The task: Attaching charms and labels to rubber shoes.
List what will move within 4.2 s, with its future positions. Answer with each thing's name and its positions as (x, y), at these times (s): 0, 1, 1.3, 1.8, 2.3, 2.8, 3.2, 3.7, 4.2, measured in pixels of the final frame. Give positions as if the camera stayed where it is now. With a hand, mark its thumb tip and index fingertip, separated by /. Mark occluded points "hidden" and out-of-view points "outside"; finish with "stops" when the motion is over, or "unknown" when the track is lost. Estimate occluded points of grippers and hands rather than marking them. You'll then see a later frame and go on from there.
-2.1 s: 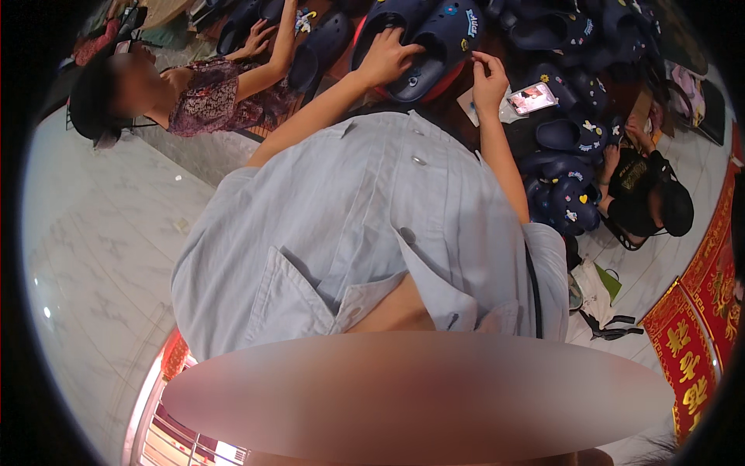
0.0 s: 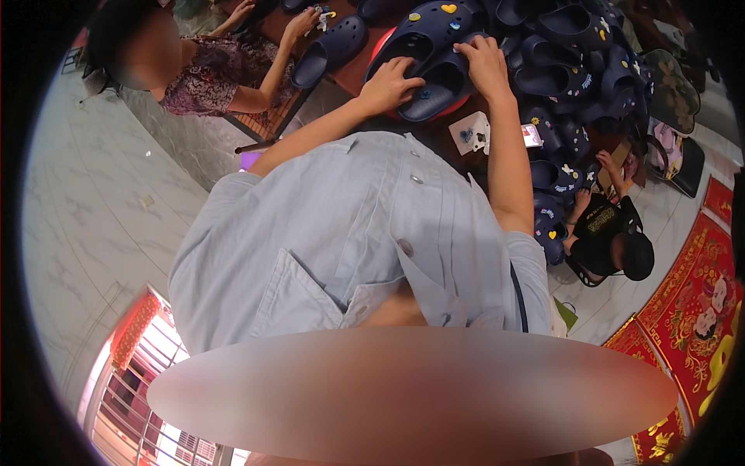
small blue charm: hidden hidden (421, 95) (421, 87) (422, 78) (456, 28) (453, 27) (450, 25) (447, 24)
left hand: (409, 95)/(425, 83) (409, 92)/(425, 81) (414, 102)/(425, 87) (413, 94)/(417, 84) (417, 77)/(415, 78) (442, 51)/(437, 53) (437, 45)/(427, 55) (429, 46)/(419, 54) (426, 43)/(415, 48)
right hand: (468, 55)/(458, 48) (489, 80)/(486, 67) (489, 106)/(486, 95) (464, 100)/(462, 90) (420, 90)/(425, 77) (460, 37)/(464, 37) (443, 43)/(448, 43) (434, 50)/(436, 47) (434, 46)/(432, 44)

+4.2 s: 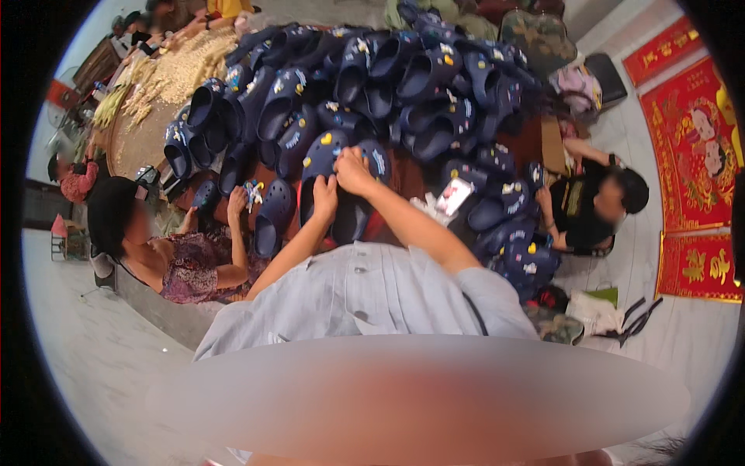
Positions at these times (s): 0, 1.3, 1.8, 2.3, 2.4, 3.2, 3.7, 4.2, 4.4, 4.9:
navy rubber clog: (321, 169) (321, 174) (320, 179) (319, 177) (310, 166) (268, 66) (282, 57) stops
navy rubber clog: (361, 190) (361, 190) (355, 193) (357, 191) (348, 181) (300, 66) (305, 64) stops
navy rubber clog: (391, 56) (391, 56) (391, 56) (391, 56) (391, 56) (391, 56) (391, 56) (391, 56) (399, 64) (358, 66)
navy rubber clog: (428, 72) (428, 72) (428, 72) (428, 72) (428, 72) (428, 72) (428, 72) (428, 72) (431, 81) (385, 92)
white cartoon figure charm: hidden hidden hidden hidden hidden (445, 50) (445, 50) (445, 50) (437, 52) (411, 60)
yellow heart charm: hidden hidden hidden hidden hidden (446, 59) (446, 59) (446, 59) (451, 60) (411, 74)
left hand: (333, 175)/(330, 183) (347, 167)/(341, 177) (352, 189)/(337, 181) (345, 194)/(335, 192) (334, 185)/(324, 187) (291, 57)/(282, 59) (341, 50)/(338, 47) (411, 82)/(408, 58) (420, 75)/(421, 63) (374, 86)/(379, 73)
right hand: (340, 174)/(338, 174) (369, 178)/(361, 171) (394, 205)/(388, 199) (396, 204)/(390, 198) (399, 200)/(394, 194) (349, 198)/(347, 179) (347, 204)/(345, 184) (340, 203)/(340, 183) (340, 201)/(342, 182) (355, 188)/(355, 177)

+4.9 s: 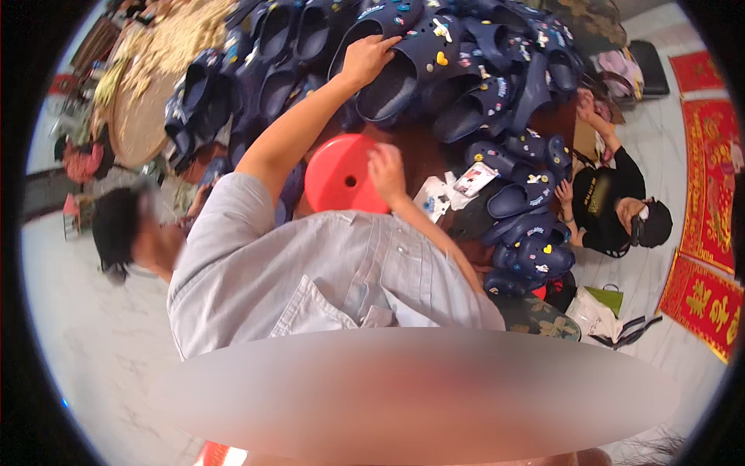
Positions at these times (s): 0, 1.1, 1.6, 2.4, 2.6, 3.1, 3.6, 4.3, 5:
navy rubber clog: (375, 33) (329, 163) (331, 168) (336, 167) (338, 164) (336, 166) (337, 167) (338, 166) (334, 177)
navy rubber clog: (407, 72) (372, 192) (376, 195) (377, 183) (376, 184) (378, 176) (374, 175) (374, 175) (371, 186)
white cartoon figure charm: (441, 29) (392, 143) (392, 143) (392, 143) (392, 143) (394, 132) hidden hidden (365, 182)
yellow heart charm: (441, 58) hidden hidden (402, 171) (402, 171) hidden hidden hidden hidden
left hand: (394, 54)/(400, 39) (363, 183)/(362, 162) (368, 180)/(364, 159) (327, 133)/(316, 123) (335, 130)/(321, 126) (325, 128)/(321, 126) (323, 130)/(319, 130) (330, 127)/(322, 129) (304, 143)/(303, 136)
right hand: (370, 165)/(370, 153) (358, 116)/(363, 113) (337, 116)/(341, 103) (364, 199)/(358, 193) (356, 206)/(356, 193) (386, 131)/(409, 118) (397, 130)/(404, 128) (395, 132)/(402, 129) (368, 185)/(367, 175)

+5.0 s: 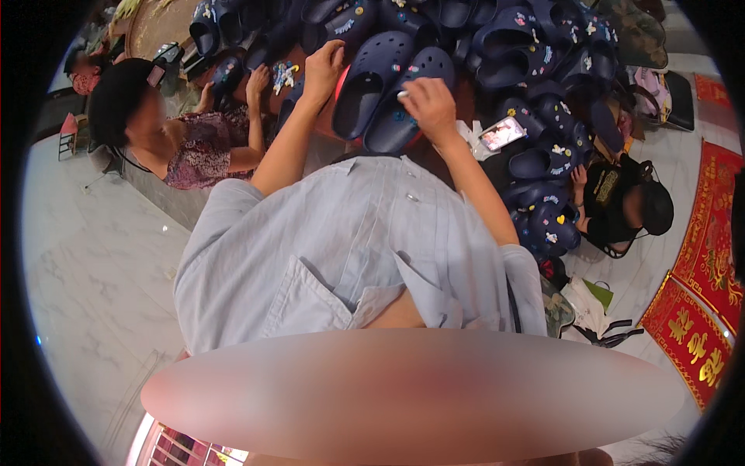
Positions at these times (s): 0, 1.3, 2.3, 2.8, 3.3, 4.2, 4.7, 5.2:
navy rubber clog: (407, 101) (410, 99) (411, 99) (411, 99) (408, 97) (428, 91) stops
white cartoon figure charm: (404, 94) (395, 119) stops
yellow heart charm: hidden (444, 87) (430, 94) hidden hidden hidden hidden hidden
small flower charm: hidden hidden hidden (434, 104) (433, 99) (436, 113) stops
small light blue charm: hidden hidden hidden hidden hidden hidden (341, 90) (356, 103)
left hand: (344, 49)/(344, 43) (400, 70)/(391, 49) (364, 64)/(359, 62) (364, 102)/(362, 96) (424, 71)/(409, 59) (389, 52)/(392, 46) (346, 95)/(346, 83) (355, 112)/(355, 100)
right hand: (404, 100)/(407, 89) (436, 85)/(450, 89) (431, 107)/(434, 103) (438, 99)/(449, 101) (430, 98)/(433, 102) (427, 122)/(432, 118) (438, 150)/(448, 143) (446, 147)/(453, 140)

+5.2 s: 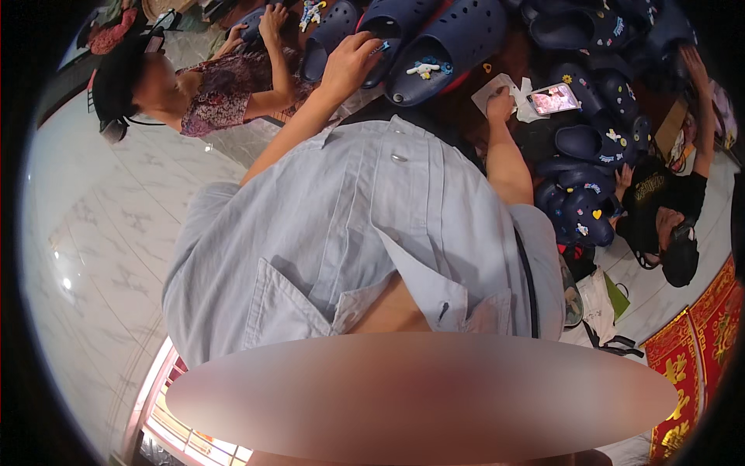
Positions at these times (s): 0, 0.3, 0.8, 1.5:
small flower charm: (487, 66) (493, 69) (504, 72) hidden
small light blue charm: (383, 47) (390, 46) (400, 46) (416, 45)
left hand: (381, 56)/(381, 43) (395, 96)/(404, 82) (408, 91)/(412, 78) (407, 39)/(427, 57)
right hand: (493, 99)/(501, 92) (481, 65)/(486, 57) (495, 70)/(502, 67) (415, 73)/(410, 57)

